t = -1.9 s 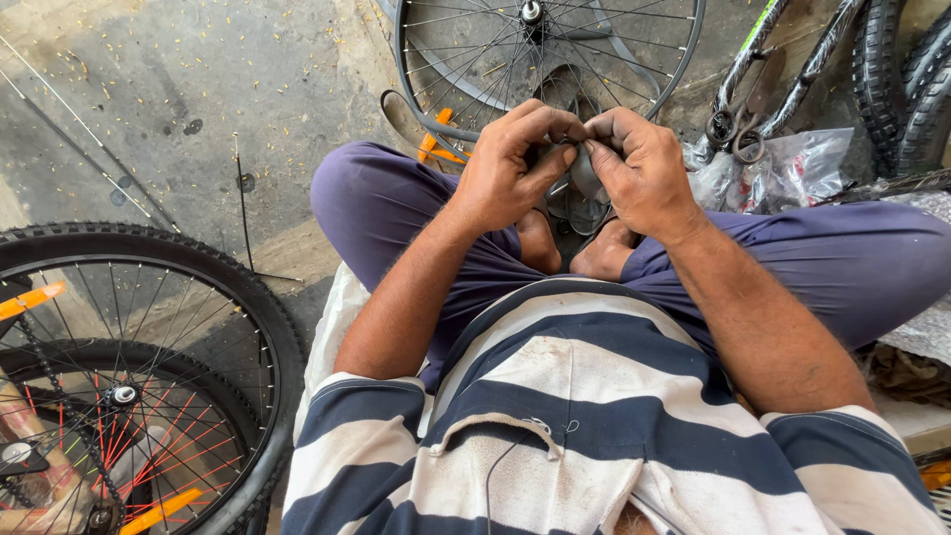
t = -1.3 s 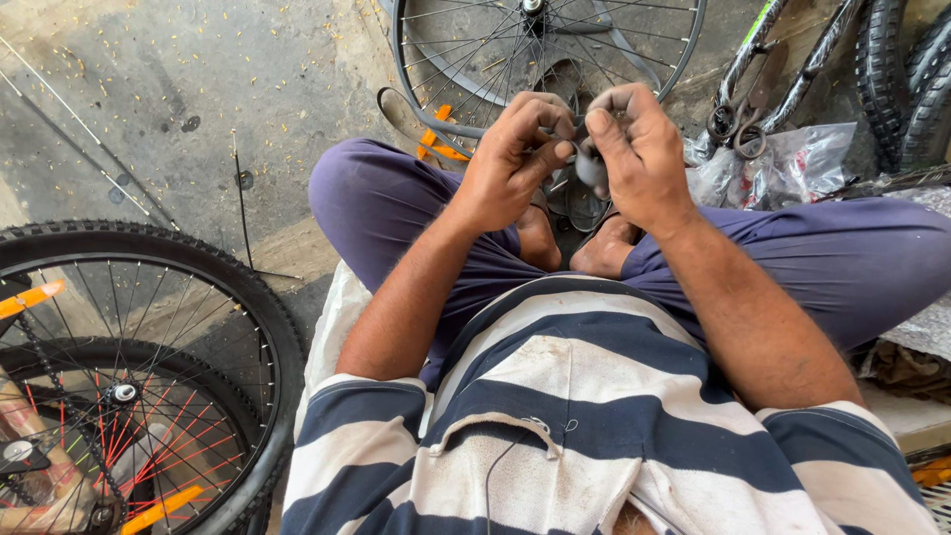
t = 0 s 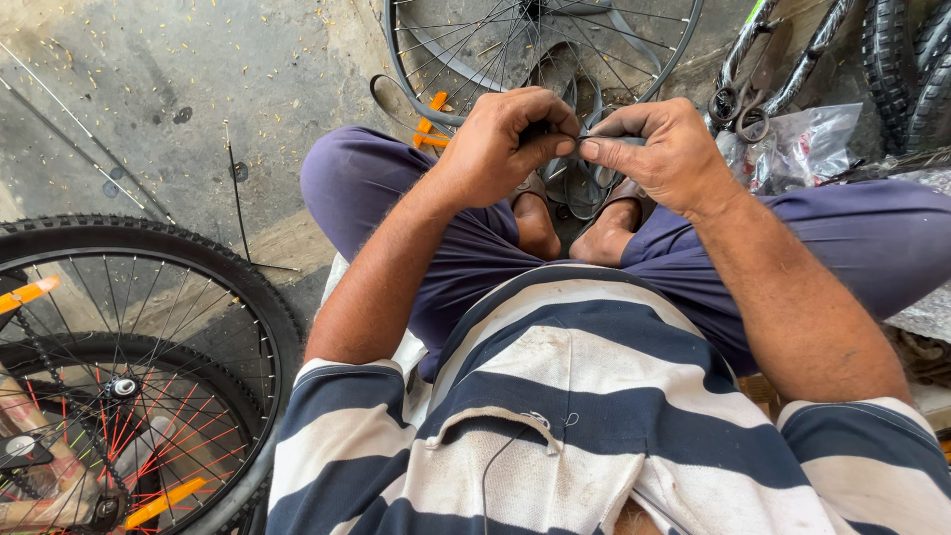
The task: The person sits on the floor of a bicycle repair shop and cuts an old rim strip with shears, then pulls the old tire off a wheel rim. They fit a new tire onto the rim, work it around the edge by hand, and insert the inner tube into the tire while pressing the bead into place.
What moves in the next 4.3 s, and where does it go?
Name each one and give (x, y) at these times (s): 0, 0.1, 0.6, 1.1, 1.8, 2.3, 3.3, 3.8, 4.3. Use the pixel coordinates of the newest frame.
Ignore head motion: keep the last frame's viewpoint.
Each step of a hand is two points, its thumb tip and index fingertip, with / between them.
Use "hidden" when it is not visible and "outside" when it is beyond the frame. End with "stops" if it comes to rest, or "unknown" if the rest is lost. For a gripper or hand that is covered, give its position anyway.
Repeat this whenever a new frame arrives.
gray rubber rim strip: (581, 138) (580, 137) (580, 147) (587, 151) (278, 24) (141, 44) outside outside outside
black spoked wheel rim: (541, 12) (541, 12) (541, 12) (541, 12) outside outside outside (500, 34) (559, 51)
left hand: (570, 147)/(570, 128) (571, 147)/(572, 123) (573, 164)/(571, 151) (575, 161)/(568, 149) outside outside outside outside unknown
right hand: (589, 152)/(587, 146) (588, 150)/(586, 144) (588, 162)/(586, 155) (602, 160)/(603, 154) (606, 102)/(621, 68) (578, 124)/(596, 95) (656, 74)/(686, 13) (697, 80)/(718, 22) (742, 54)/(785, 10)

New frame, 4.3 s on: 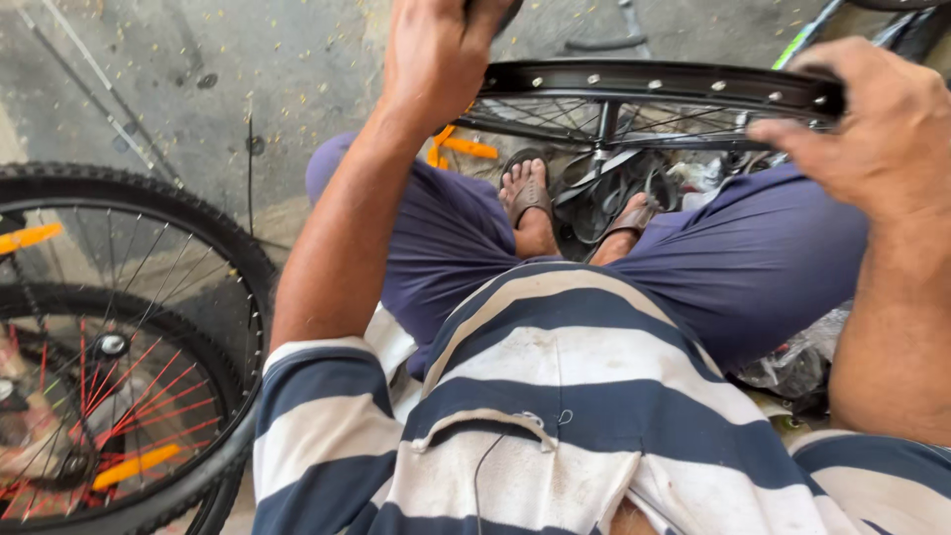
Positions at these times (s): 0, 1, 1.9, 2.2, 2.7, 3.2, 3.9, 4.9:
gray rubber rim strip: outside (547, 23) (594, 48) (600, 88) (676, 139) (675, 173) (671, 174) (701, 161)
black spoked wheel rim: (609, 111) (603, 134) (581, 142) (601, 152) (610, 143) (617, 150) (623, 146) (621, 136)
right hand: (764, 125)/(808, 93) (756, 155)/(800, 145) (734, 181)/(759, 135) (659, 56)/(623, 37) (769, 135)/(784, 147) (747, 170)/(769, 186) (729, 174)/(756, 186) (827, 150)/(831, 155)

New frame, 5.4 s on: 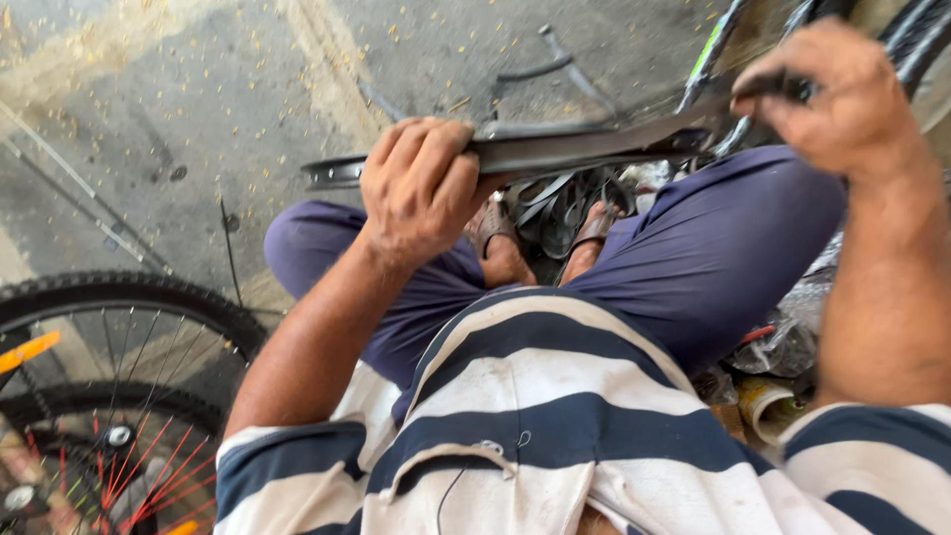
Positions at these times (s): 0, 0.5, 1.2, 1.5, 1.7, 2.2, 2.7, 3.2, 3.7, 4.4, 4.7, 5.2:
gray rubber rim strip: (609, 144) (580, 143) (572, 127) (526, 32) outside (309, 132) (381, 84) (609, 130) outside (449, 3) (475, 51) (463, 110)
black spoked wheel rim: (513, 153) (488, 156) (494, 144) (494, 124) (523, 106) (509, 82) (557, 9) outside outside (392, 25) (402, 26) (420, 76)
left hand: (505, 177)/(470, 162) (491, 176)/(454, 167) (484, 147)/(436, 143) (342, 71)/(260, 81) (74, 51)/(39, 51) outside outside/(170, 15) (318, 41)/(356, 33) (465, 103)/(504, 112) (487, 131)/(518, 138) (487, 125)/(519, 127) (433, 187)/(440, 180)

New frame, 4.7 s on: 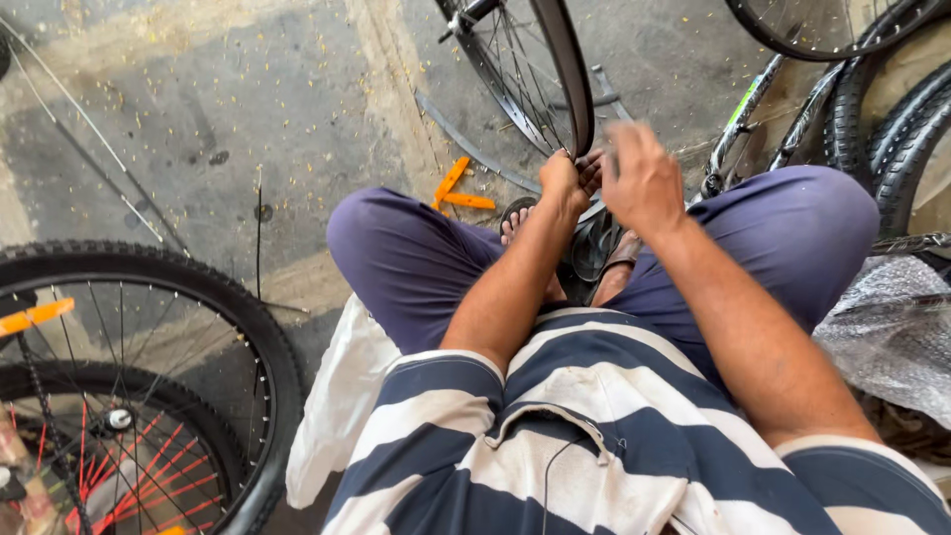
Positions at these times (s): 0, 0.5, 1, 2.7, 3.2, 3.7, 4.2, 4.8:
gray rubber rim strip: (569, 67) (578, 107) (570, 82) (553, 76) (573, 56) (533, 64) (557, 68) (568, 59)
black spoked wheel rim: (505, 37) (545, 71) (545, 64) (553, 103) (557, 36) (527, 35) (537, 42) (545, 38)
left hand: (567, 136)/(599, 141) (541, 173)/(542, 171) (566, 151)/(559, 138) (571, 80)/(537, 33) (598, 114)/(563, 57) (527, 96)/(529, 99) (548, 111)/(554, 104) (559, 112)/(565, 92)
right hand: (599, 165)/(606, 135) (588, 30)/(599, 25) (595, 14)/(602, 16) (592, 37)/(597, 45) unknown

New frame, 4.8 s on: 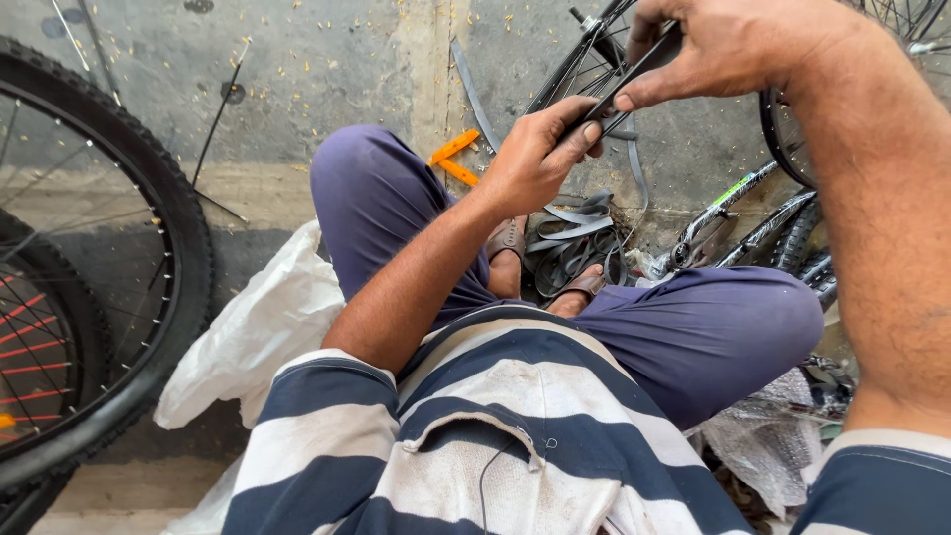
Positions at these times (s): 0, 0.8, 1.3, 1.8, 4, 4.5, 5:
gray rubber rim strip: (624, 83) (605, 93) hidden hidden hidden hidden hidden
black spoked wheel rim: (612, 52) (608, 61) (676, 26) (651, 32) (651, 33) (675, 41) (659, 20)
left hand: (596, 131)/(606, 113) (595, 116)/(592, 133) (583, 66)/outside (592, 3)/outside outside outside outside
right hand: (627, 109)/(646, 48) (604, 100)/(614, 52) (613, 56)/outside (805, 264)/(852, 285) unknown

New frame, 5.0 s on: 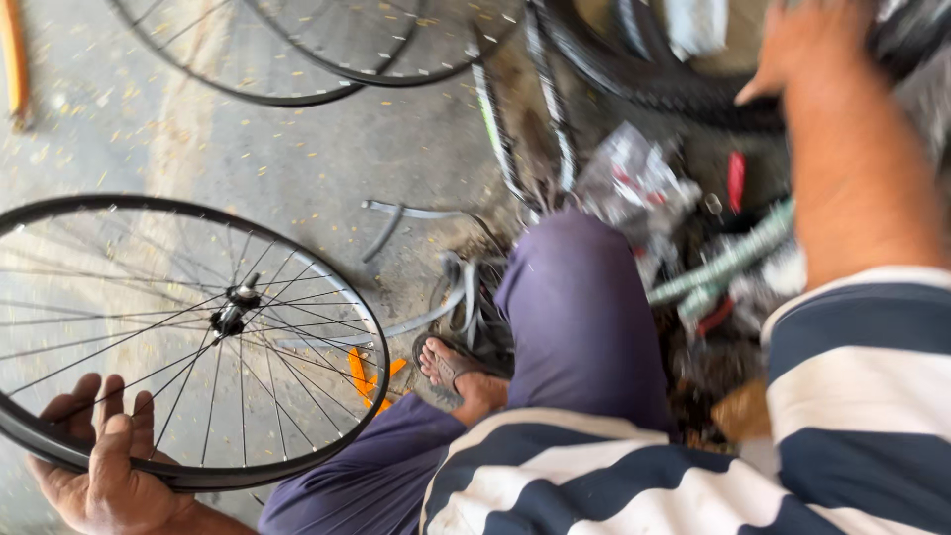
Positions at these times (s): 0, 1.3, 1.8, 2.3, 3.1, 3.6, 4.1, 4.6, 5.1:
black spoked wheel rim: (230, 312) (188, 395) (133, 501) outside outside (224, 483) (208, 456) stops
black knobby bicycle tire: hidden hidden hidden (271, 398) (304, 432) (314, 426) (293, 481) (364, 249) outside
left hand: (119, 425)/(61, 403) (163, 440)/(105, 435) (162, 472)/(88, 482) (188, 484)/(133, 490) (184, 472)/(197, 478) (178, 510)/(188, 521) (236, 425)/(218, 437) (342, 320)/(342, 320) unknown

